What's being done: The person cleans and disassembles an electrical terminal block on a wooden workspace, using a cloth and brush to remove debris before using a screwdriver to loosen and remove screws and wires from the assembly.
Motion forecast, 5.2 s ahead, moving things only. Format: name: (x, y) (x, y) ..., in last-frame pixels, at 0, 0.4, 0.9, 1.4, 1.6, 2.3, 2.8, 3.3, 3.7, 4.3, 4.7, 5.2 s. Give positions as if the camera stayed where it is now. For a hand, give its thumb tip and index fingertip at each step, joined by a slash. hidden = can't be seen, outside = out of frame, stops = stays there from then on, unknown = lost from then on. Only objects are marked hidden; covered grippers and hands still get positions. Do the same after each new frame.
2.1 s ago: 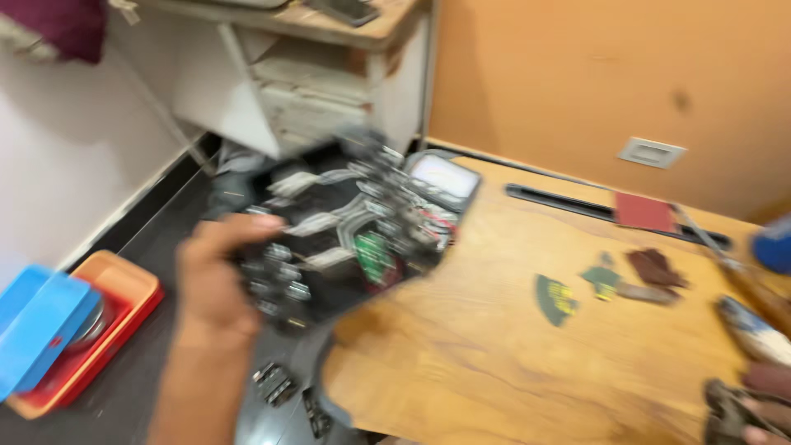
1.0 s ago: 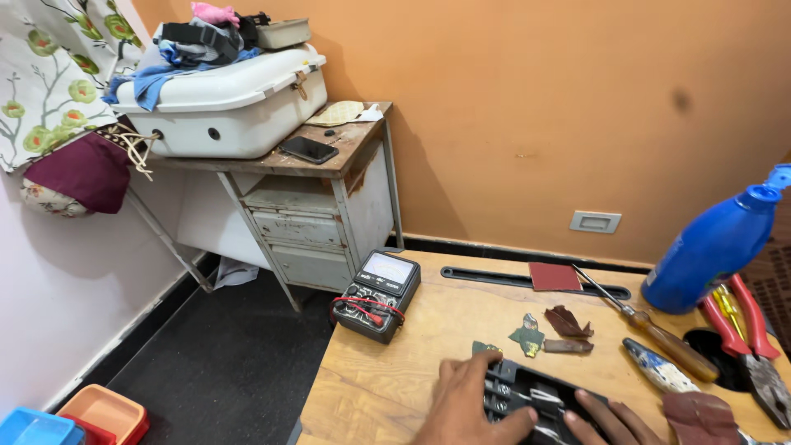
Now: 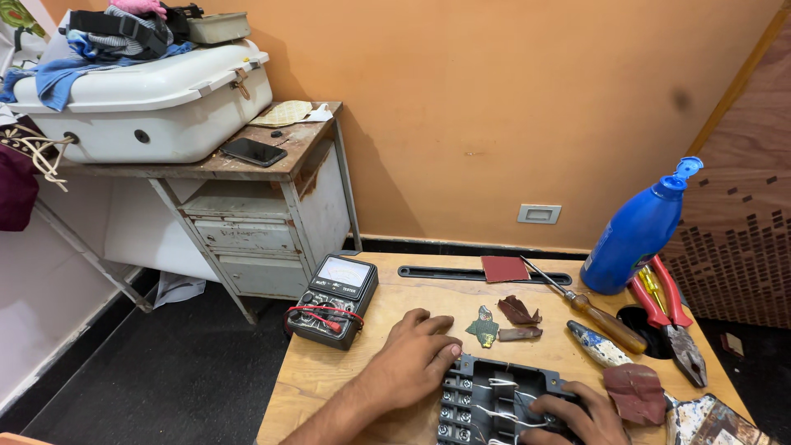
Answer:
black terminal block: (507, 408) (516, 413) (538, 390) (517, 381) (513, 365) (484, 339) (484, 339) (484, 339) (484, 339) (484, 339) (482, 341) (474, 339)
grey-brown cloth: hidden hidden hidden hidden hidden (603, 389) (603, 389) (603, 389) (603, 389) (603, 389) (579, 415) (509, 381)
fan-shaped green sandpaper scrap: (453, 347) (456, 350) (454, 336) (444, 268) (439, 237) stops
left hand: (454, 353)/(456, 348) (451, 366)/(454, 337) (454, 357)/(462, 318) (497, 297)/(493, 259) (501, 408)/(511, 309) (506, 403)/(515, 278) (465, 305)/(445, 224) (471, 300)/(456, 242) (472, 286)/(455, 238) (483, 312)/(475, 260) (477, 402)/(480, 285) (467, 399)/(476, 279)
right hand: (540, 444)/(529, 430) (555, 444)/(555, 436) (569, 429)/(578, 425) (549, 423)/(548, 408) (531, 413)/(529, 384) (593, 428)/(623, 325) (655, 252)/(715, 180) (621, 286)/(671, 223) (625, 305)/(668, 242) (540, 434)/(569, 363) (573, 419)/(572, 375) (497, 376)/(494, 328)

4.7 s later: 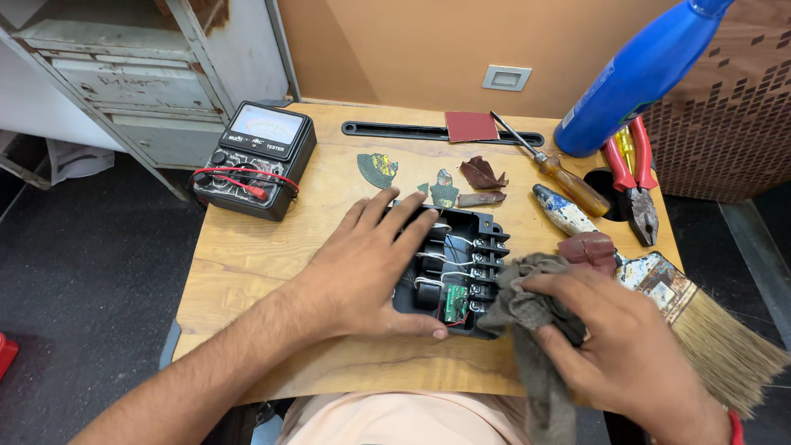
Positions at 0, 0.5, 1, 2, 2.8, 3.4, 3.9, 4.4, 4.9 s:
black terminal block: (435, 269) (427, 270) (428, 269) (432, 269) (430, 269) (400, 241) stops
grey-brown cloth: (536, 324) (452, 302) (474, 282) (464, 294) (528, 357) (516, 342) stops
wide paintbrush: (661, 289) (661, 289) (661, 289) (661, 289) (661, 289) (661, 289) (661, 289) (661, 289) (611, 279)
crumpled maroon sandpaper: (588, 252) (588, 252) (588, 252) (588, 252) (588, 252) (577, 255) (539, 236) (478, 205) (478, 205)
left hand: (439, 335)/(425, 209) (429, 333)/(420, 205) (428, 338)/(412, 194) (412, 340)/(412, 202) (407, 331)/(410, 197) (392, 309)/(374, 176) (396, 313)/(366, 170) (383, 318)/(370, 174) (373, 311)/(368, 173)
right hand: (542, 328)/(536, 283) (458, 302)/(447, 253) (544, 229)/(545, 205) (521, 262)/(523, 227) (635, 351)/(614, 341) (573, 259)/(601, 242) (574, 239)/(584, 228) (575, 256)/(602, 224) (606, 270)/(626, 249)

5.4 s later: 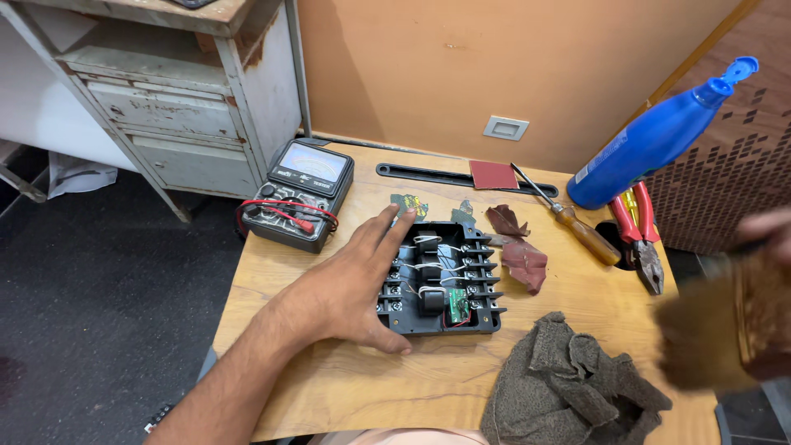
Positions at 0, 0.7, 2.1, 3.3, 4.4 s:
wide paintbrush: (748, 315) (564, 216) (519, 186) (459, 176) (698, 295)
left hand: (400, 351)/(405, 210) (403, 348)/(390, 212) (403, 350)/(365, 209) (402, 350)/(367, 216) (425, 354)/(432, 213)
right hand: (675, 240)/(679, 233) (661, 150)/(662, 153) (588, 100)/(598, 96) (479, 146)/(498, 143) (647, 303)/(646, 278)

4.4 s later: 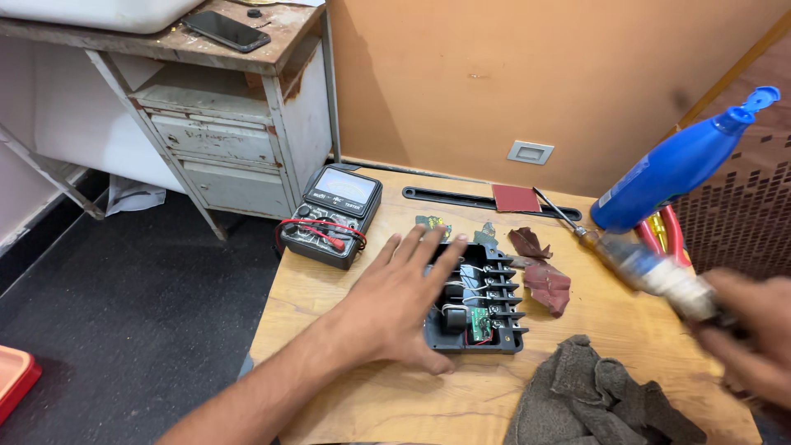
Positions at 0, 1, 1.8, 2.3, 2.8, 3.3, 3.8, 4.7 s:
black terminal block: (457, 297) (477, 276) (438, 325) (439, 304) stops
wide paintbrush: (723, 321) (647, 366) (672, 360) stops
amber-handled screwdriver: (586, 237) (586, 237) (594, 243) (698, 232) (631, 239) (609, 222) (552, 226) (527, 225)
crumpled maroon sandpaper: (546, 287) (546, 287) (546, 287) (546, 287) (587, 284) stops
dark brown sandpaper scrap: (528, 242) (528, 242) (528, 242) (528, 242) (528, 242) (553, 224) hidden hidden
small rolled sandpaper strip: (519, 262) (519, 262) (519, 262) (519, 262) (519, 262) (551, 238) hidden hidden
left hand: (447, 369)/(455, 233) (469, 362)/(450, 197) (430, 393)/(473, 258) (431, 365)/(469, 236) (427, 361)/(467, 241) (430, 364)/(464, 240) (457, 369)/(449, 237) (454, 371)/(448, 243)
right hand: (675, 329)/(673, 304) (605, 369)/(599, 342) (615, 280)/(630, 260) (740, 222)/(719, 218) (693, 207)/(695, 216) (682, 197)/(679, 205) (630, 168)/(624, 177) (576, 172)/(595, 175)

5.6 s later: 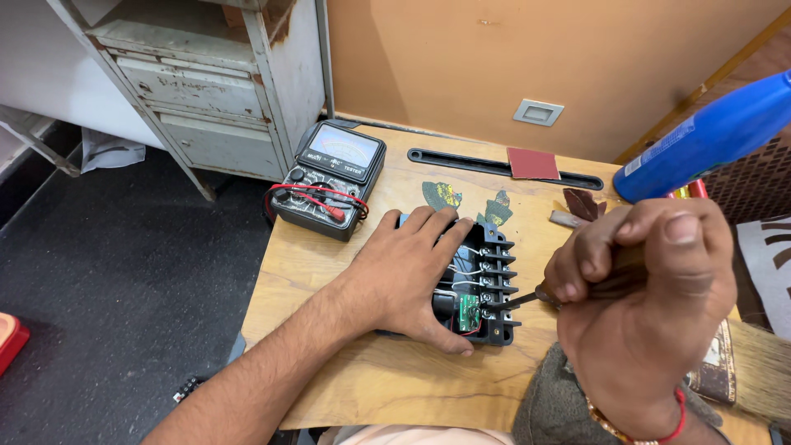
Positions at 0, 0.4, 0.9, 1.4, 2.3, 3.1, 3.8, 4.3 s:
black terminal block: (447, 279) (448, 280) (448, 282) (454, 289) (456, 288) (454, 287) (456, 295) (459, 297)
amber-handled screwdriver: (556, 290) (541, 329) (554, 290) (559, 285) (562, 275) (564, 283) (605, 298) (601, 296)
left hand: (461, 355)/(460, 216) (462, 355)/(461, 216) (458, 355)/(461, 221) (466, 364)/(464, 241) (535, 318)/(533, 305) (530, 322)/(524, 309) (532, 326)/(528, 318) (531, 317)/(528, 310)
right hand: (686, 227)/(633, 257) (666, 335)/(618, 338) (663, 210)/(590, 242) (558, 226)/(577, 277) (611, 264)/(604, 233) (586, 279)/(604, 232) (627, 301)/(613, 234) (625, 301)/(605, 198)

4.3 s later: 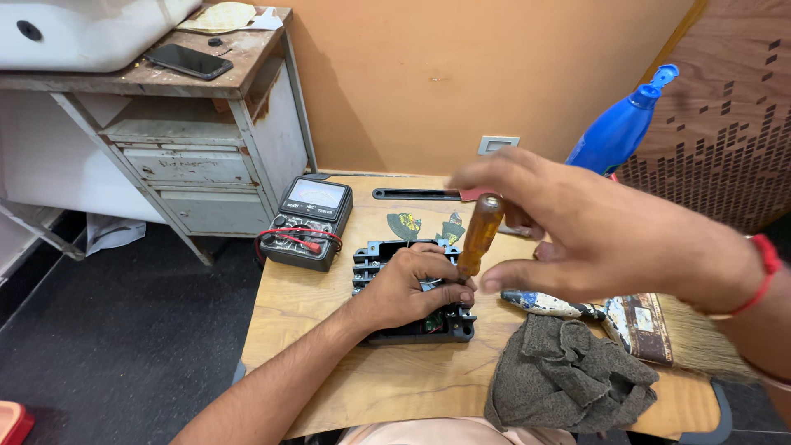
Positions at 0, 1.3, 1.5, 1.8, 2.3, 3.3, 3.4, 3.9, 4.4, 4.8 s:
amber-handled screwdriver: (473, 256) (474, 255) (466, 255) (475, 261) (470, 257) (479, 251) (476, 266) (484, 271) (536, 250) (588, 264)
left hand: (469, 298)/(468, 294) (470, 303)/(466, 295) (471, 303)/(471, 296) (473, 308)/(463, 296) (469, 307)/(470, 296) (438, 316)/(451, 302) (442, 317)/(454, 305) (435, 320)/(458, 303) (442, 317)/(453, 311) (438, 322)/(451, 311)
right hand: (487, 256)/(465, 193) (470, 251)/(470, 195) (476, 244)/(452, 217) (470, 249)/(482, 213) (473, 249)/(470, 212) (474, 271)/(481, 223) (474, 259)/(486, 223) (498, 266)/(494, 226) (572, 225)/(577, 171) (626, 241)/(638, 194)

